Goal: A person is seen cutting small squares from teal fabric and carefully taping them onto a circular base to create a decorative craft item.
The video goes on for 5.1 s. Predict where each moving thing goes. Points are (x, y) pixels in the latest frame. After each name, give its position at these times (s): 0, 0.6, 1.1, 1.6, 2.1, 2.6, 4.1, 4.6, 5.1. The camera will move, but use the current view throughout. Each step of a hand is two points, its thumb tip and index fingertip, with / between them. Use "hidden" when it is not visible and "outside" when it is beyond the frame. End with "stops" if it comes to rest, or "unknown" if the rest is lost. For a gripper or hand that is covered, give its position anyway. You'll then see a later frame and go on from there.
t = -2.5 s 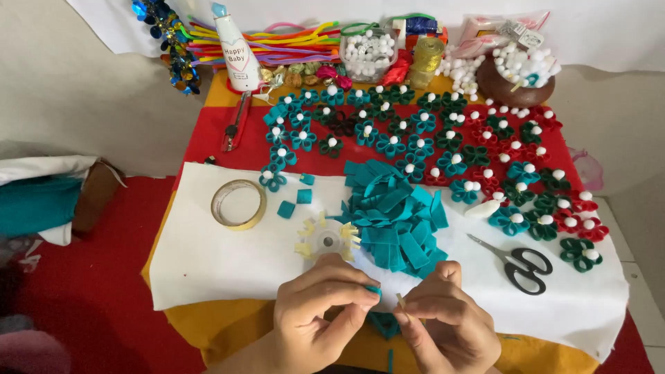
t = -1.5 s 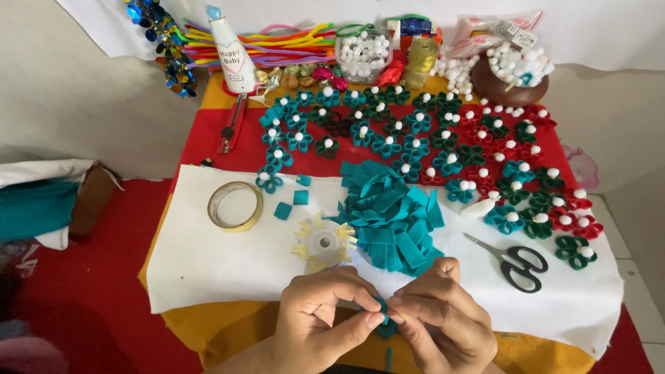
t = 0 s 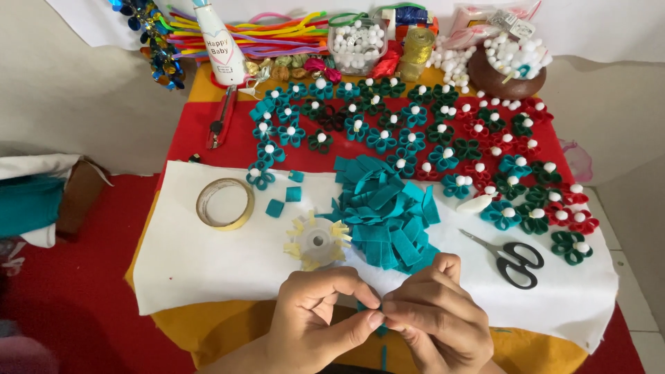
teal fabric piece: (378, 308) (374, 291) (380, 305) (384, 305) (388, 309) (378, 301) stops
small yellowish tape strip: hidden (383, 299) (389, 307) (393, 309) (391, 306) (389, 303) hidden hidden hidden
left hand: (378, 321)/(373, 309) (369, 302)/(366, 288) (381, 306)/(373, 298) (383, 304)/(375, 302) (387, 306)/(383, 309) (383, 305)/(373, 293) (391, 306)/(373, 297) (394, 308)/(378, 297) (393, 306)/(378, 294)
right hand: (389, 321)/(383, 314) (386, 325)/(377, 284) (397, 314)/(400, 318) (400, 312)/(405, 318) (390, 310)/(401, 316) (409, 303)/(413, 300) (397, 313)/(398, 299) stops

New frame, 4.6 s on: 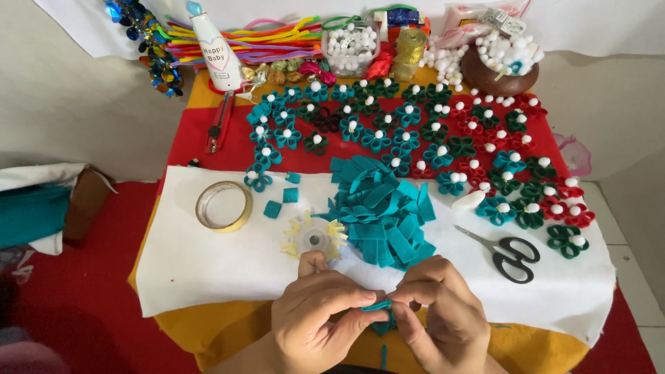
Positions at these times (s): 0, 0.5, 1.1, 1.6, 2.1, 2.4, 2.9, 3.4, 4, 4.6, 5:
black-handled scissors: (505, 253) (505, 253) (505, 253) (505, 253) (505, 253) (505, 253) (505, 253) (505, 253) (505, 253) (505, 252) (506, 268)
teal fabric piece: (376, 305) (378, 303) (375, 302) (371, 291) (371, 293) (372, 293) (378, 293) (378, 298) (376, 293) (362, 273) (377, 272)
small yellowish tape strip: hidden hidden hidden (385, 291) (382, 292) (382, 293) (383, 288) (383, 287) (383, 286) (365, 261) (373, 257)
left hand: (388, 308)/(372, 297) (388, 306)/(372, 295) (393, 303)/(378, 300) (383, 302)/(373, 296) (385, 302)/(374, 294) (386, 299)/(374, 294) (378, 289)/(372, 288) (381, 289)/(377, 287) (374, 285)/(371, 283) (354, 259)/(362, 266) (369, 270)/(374, 258)
right hand: (394, 310)/(391, 301) (391, 313)/(392, 301) (390, 297)/(389, 301) (401, 295)/(394, 287) (391, 300)/(386, 290) (388, 300)/(388, 294) (389, 309)/(386, 285) (384, 304)/(390, 297) (382, 315)/(388, 289) (520, 264)/(527, 258) (510, 290)/(528, 280)

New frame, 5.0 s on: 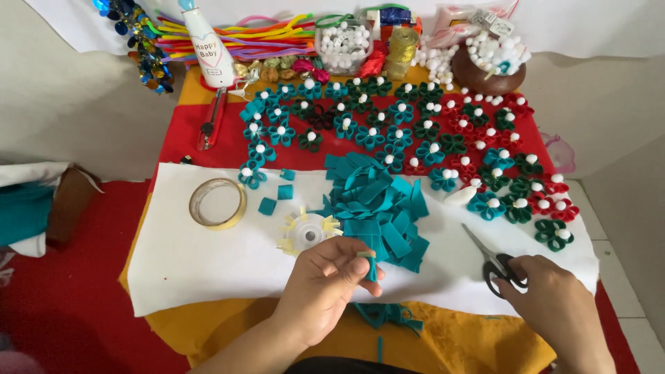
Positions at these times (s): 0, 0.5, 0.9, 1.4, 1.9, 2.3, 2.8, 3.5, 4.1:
black-handled scissors: (496, 264) (438, 312) (408, 323) (412, 317) (420, 332) (460, 320) (487, 264) (482, 242) (489, 249)
teal fabric piece: (371, 268) (388, 282) (390, 288) (393, 284) (406, 294) (396, 279) (354, 247) (355, 248) (398, 295)
small yellowish tape strip: (367, 253) (382, 273) (389, 282) (393, 280) (407, 291) (390, 270) (364, 246) (361, 240) (411, 296)
left hand: (362, 266)/(368, 254) (383, 283)/(385, 273) (391, 292)/(387, 287) (397, 291)/(394, 287) (411, 300)/(409, 298) (391, 283)/(393, 268) (354, 259)/(362, 242) (338, 248)/(353, 238) (397, 311)/(401, 282)
right hand: (500, 285)/(516, 275) (410, 336)/(431, 301) (384, 355)/(398, 305) (391, 350)/(399, 325) (392, 359)/(407, 326) (418, 337)/(444, 309) (485, 275)/(494, 276) (498, 254)/(496, 248) (429, 297)/(420, 293)

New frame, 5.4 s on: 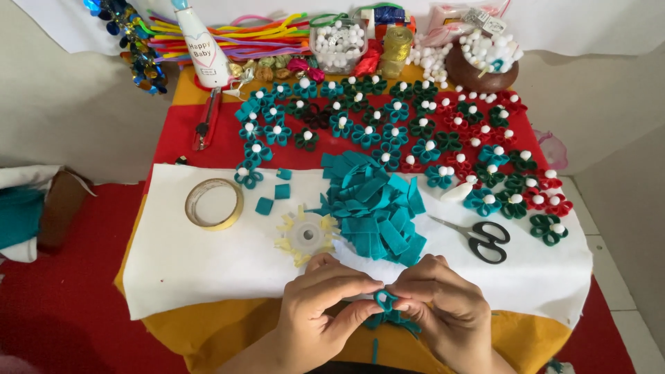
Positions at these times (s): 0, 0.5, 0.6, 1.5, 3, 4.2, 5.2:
teal fabric piece: (384, 300) (388, 307) (388, 310) (376, 300) hidden (260, 193) (260, 193)
left hand: (383, 308)/(380, 287) (388, 323)/(376, 292) (395, 334)/(378, 294) (379, 310)/(370, 288) (265, 191)/(263, 191) (373, 283)/(361, 252) (390, 305)/(384, 281)
right hand: (390, 304)/(390, 300) (394, 302)/(394, 303) (395, 300)/(395, 307) (385, 303)/(389, 296) (446, 281)/(447, 272) (389, 306)/(389, 290) (390, 293)/(394, 287)

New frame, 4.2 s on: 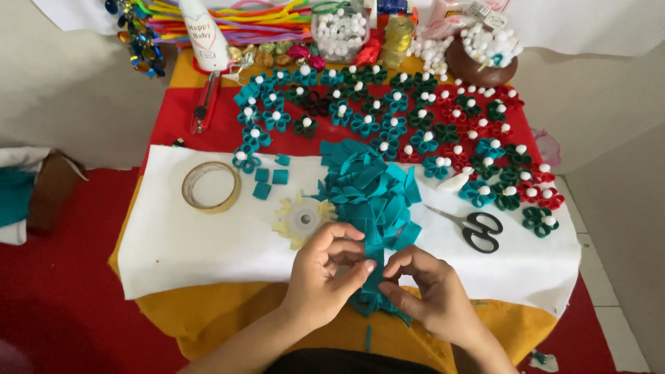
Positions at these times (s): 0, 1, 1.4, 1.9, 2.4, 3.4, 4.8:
teal fabric piece: (374, 264) (382, 274) (385, 273) (385, 273) (380, 274) (378, 282) (375, 269)
left hand: (371, 271)/(360, 240) (389, 291)/(383, 268) (382, 284)/(378, 273) (381, 283)/(373, 273) (389, 289)/(380, 278) (381, 289)/(371, 282) (373, 279)/(373, 267)
right hand: (386, 294)/(386, 278) (387, 281)/(392, 275) (387, 279)/(383, 269) (388, 280)/(385, 273) (391, 280)/(391, 270) (389, 287)/(391, 285) (448, 239)/(448, 234)

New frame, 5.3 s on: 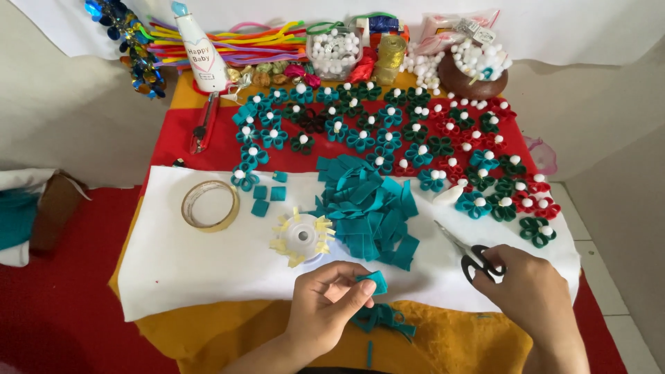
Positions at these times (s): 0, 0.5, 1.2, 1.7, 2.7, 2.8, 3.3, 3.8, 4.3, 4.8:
black-handled scissors: (473, 258) (411, 331) (403, 328) (401, 330) (401, 330) (400, 330) (402, 332) (403, 331) (426, 324) (467, 252)
teal fabric piece: (374, 283) (381, 292) (382, 292) (382, 293) (387, 297) (387, 297) (389, 300) (390, 302) (378, 295) (364, 283)
left hand: (372, 291)/(373, 281) (381, 301)/(374, 288) (385, 300)/(380, 291) (386, 300)/(381, 291) (391, 304)/(389, 298) (392, 304)/(390, 298) (393, 307)/(389, 301) (392, 310)/(389, 307) (385, 301)/(379, 293) (365, 291)/(365, 280)
right hand: (481, 280)/(490, 267) (396, 361)/(390, 321) (398, 358)/(386, 340) (391, 359)/(385, 340) (380, 359)/(384, 339) (371, 356)/(385, 339) (386, 355)/(385, 341) (387, 355)/(382, 336) (392, 356)/(406, 320) (457, 275)/(485, 249)

